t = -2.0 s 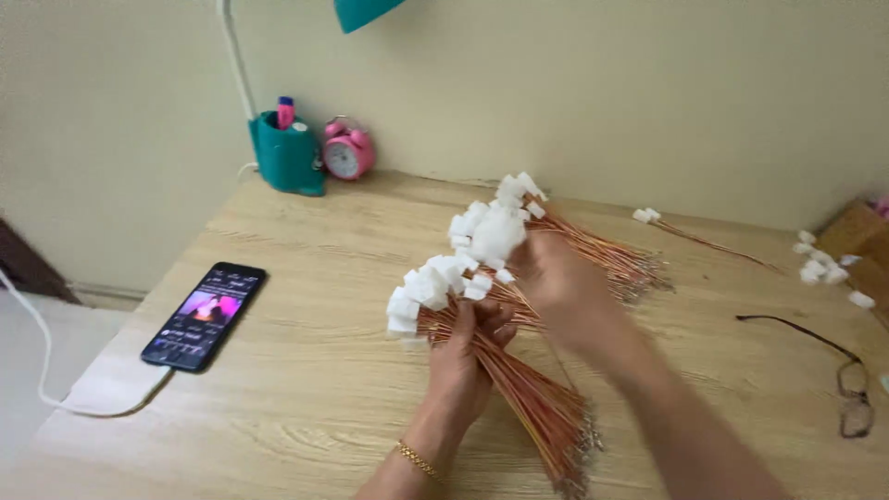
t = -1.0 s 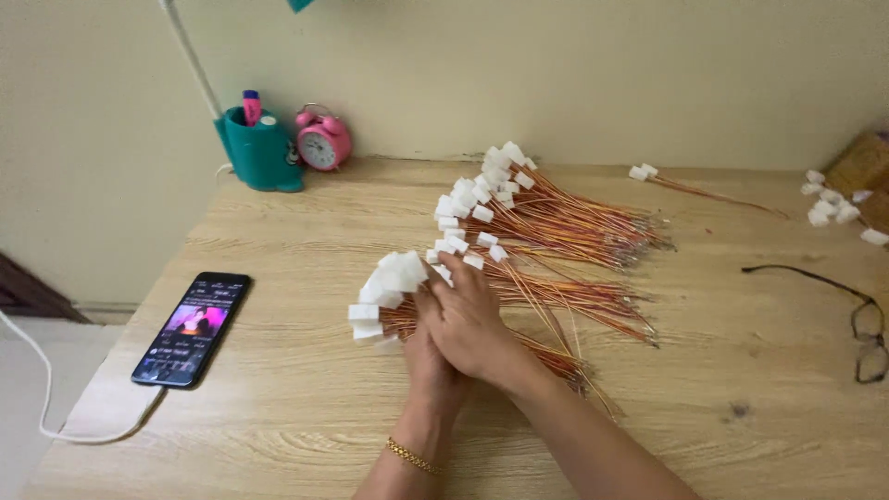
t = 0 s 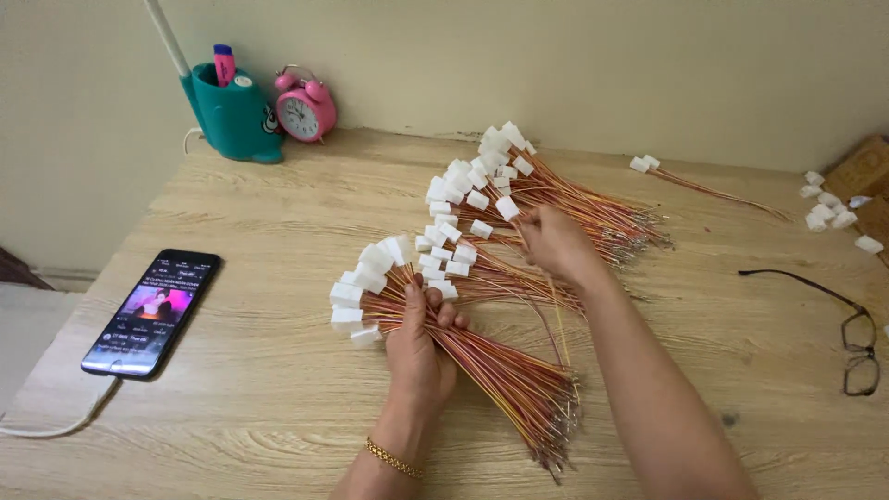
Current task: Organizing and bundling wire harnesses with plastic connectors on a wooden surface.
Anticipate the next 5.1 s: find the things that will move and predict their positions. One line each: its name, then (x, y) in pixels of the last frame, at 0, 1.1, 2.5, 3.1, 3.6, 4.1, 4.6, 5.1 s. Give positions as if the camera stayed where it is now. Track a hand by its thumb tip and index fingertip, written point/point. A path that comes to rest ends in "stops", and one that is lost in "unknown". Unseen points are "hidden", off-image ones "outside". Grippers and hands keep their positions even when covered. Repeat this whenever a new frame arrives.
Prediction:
large bundle of orange wires with white connectors: (447, 337) (441, 338) (450, 335) (428, 326) (427, 340) stops
small bunch of wires with white connectors: (546, 271) (507, 265) (481, 312) hidden hidden hidden hidden hidden
small bunch of wires with white connectors: hidden hidden hidden (539, 292) (533, 284) (537, 274) (526, 298) (638, 256)
left hand: (410, 286)/(422, 280) (419, 283)/(421, 290) (420, 284)/(437, 261) (383, 279)/(404, 273) stops
right hand: (516, 249)/(513, 247) (472, 247)/(473, 240) (446, 274)/(438, 241) (471, 328)/(466, 290) (488, 279)/(495, 270) (495, 260)/(496, 254) (469, 302)/(478, 283) (639, 201)/(630, 220)

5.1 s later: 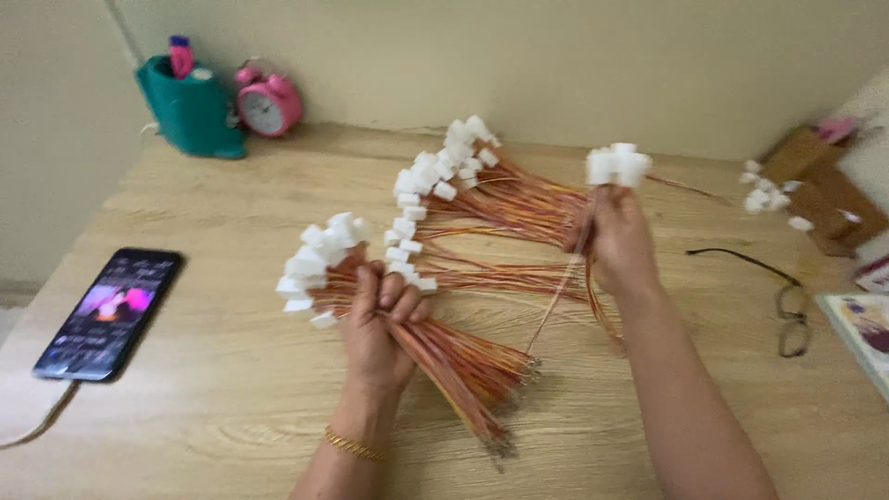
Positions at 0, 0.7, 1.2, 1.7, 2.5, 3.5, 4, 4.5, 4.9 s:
large bundle of orange wires with white connectors: (403, 328) (404, 332) (394, 309) (376, 336) (367, 344) (369, 346) (365, 345) (364, 343) (359, 340)
small bunch of wires with white connectors: (597, 236) (537, 241) (412, 289) hidden hidden hidden hidden hidden hidden
small bunch of wires with white connectors: hidden hidden (499, 278) (499, 278) (487, 277) (678, 241) (464, 283) (473, 285) (471, 280)
left hand: (360, 269)/(377, 265) (366, 278)/(384, 281) (370, 281)/(401, 263) (340, 277)/(353, 268) (329, 281)/(346, 266) (327, 286)/(343, 280) (324, 284)/(342, 270) (325, 284)/(342, 269) (317, 282)/(336, 280)
right hand: (597, 185)/(590, 204) (521, 218)/(494, 217) (374, 274)/(377, 246) (424, 247)/(419, 229) (449, 285)/(447, 279) (650, 217)/(647, 208) (417, 287)/(410, 273) (431, 297)/(436, 286) (440, 283)/(447, 277)

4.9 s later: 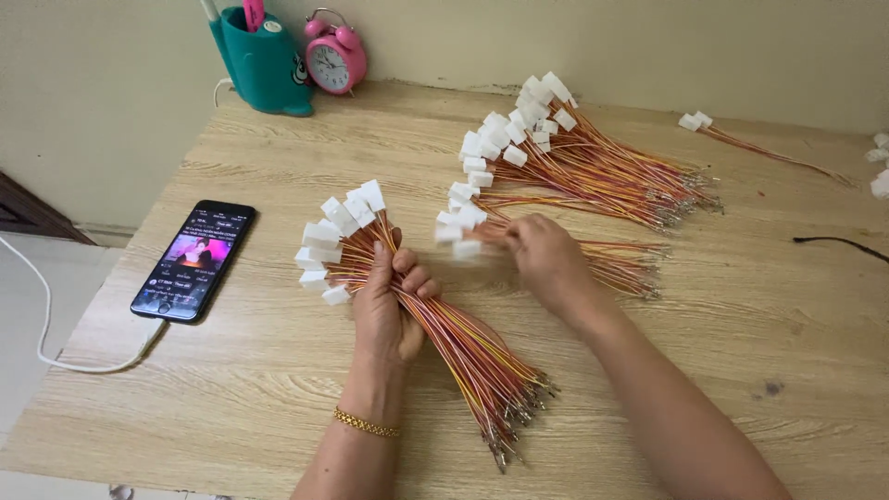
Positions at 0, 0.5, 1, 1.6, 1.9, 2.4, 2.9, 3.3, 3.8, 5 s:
large bundle of orange wires with white connectors: (417, 306) (477, 300) (467, 295) (451, 294) (451, 298) (450, 297) (450, 299) (451, 300) (452, 297) (438, 286)
small bunch of wires with white connectors: (535, 253) (535, 255) (491, 290) hidden hidden hidden hidden hidden hidden hidden
few wires with white connectors: hidden hidden (555, 239) (542, 234) (538, 233) (503, 263) (545, 245) (550, 240) (504, 233) hidden
left hand: (378, 244)/(397, 244) (448, 243)/(477, 261) (427, 248)/(454, 255) (411, 245)/(432, 261) (410, 246)/(431, 262) (407, 251)/(436, 270) (406, 248)/(428, 264) (408, 251)/(429, 264) (414, 253)/(442, 268) (398, 229)/(427, 246)
right hand: (500, 254)/(508, 248) (495, 226)/(495, 229) (466, 270)/(452, 257) (487, 239)/(500, 231) (505, 232)/(506, 229) (467, 267)/(477, 263) (516, 256)/(521, 252) (521, 252)/(528, 240) (480, 229)/(470, 218) (528, 205)/(518, 191)

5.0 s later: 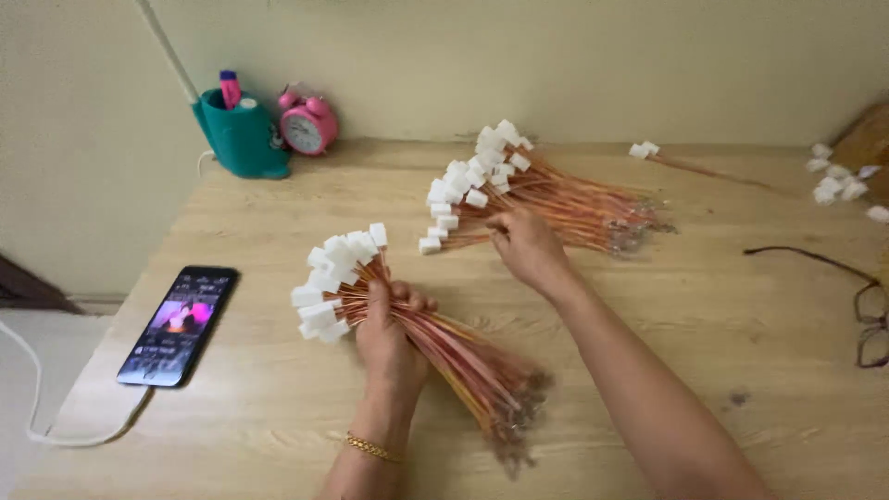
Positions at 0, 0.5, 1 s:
large bundle of orange wires with white connectors: (413, 326) (410, 302) (410, 302)
orange wire harness with white connector: (500, 236) (498, 246) (566, 169)
left hand: (372, 277)/(400, 290) (374, 255)/(395, 263) (370, 254)/(392, 261)
right hand: (492, 243)/(482, 230) (495, 254)/(501, 248) (564, 169)/(563, 185)

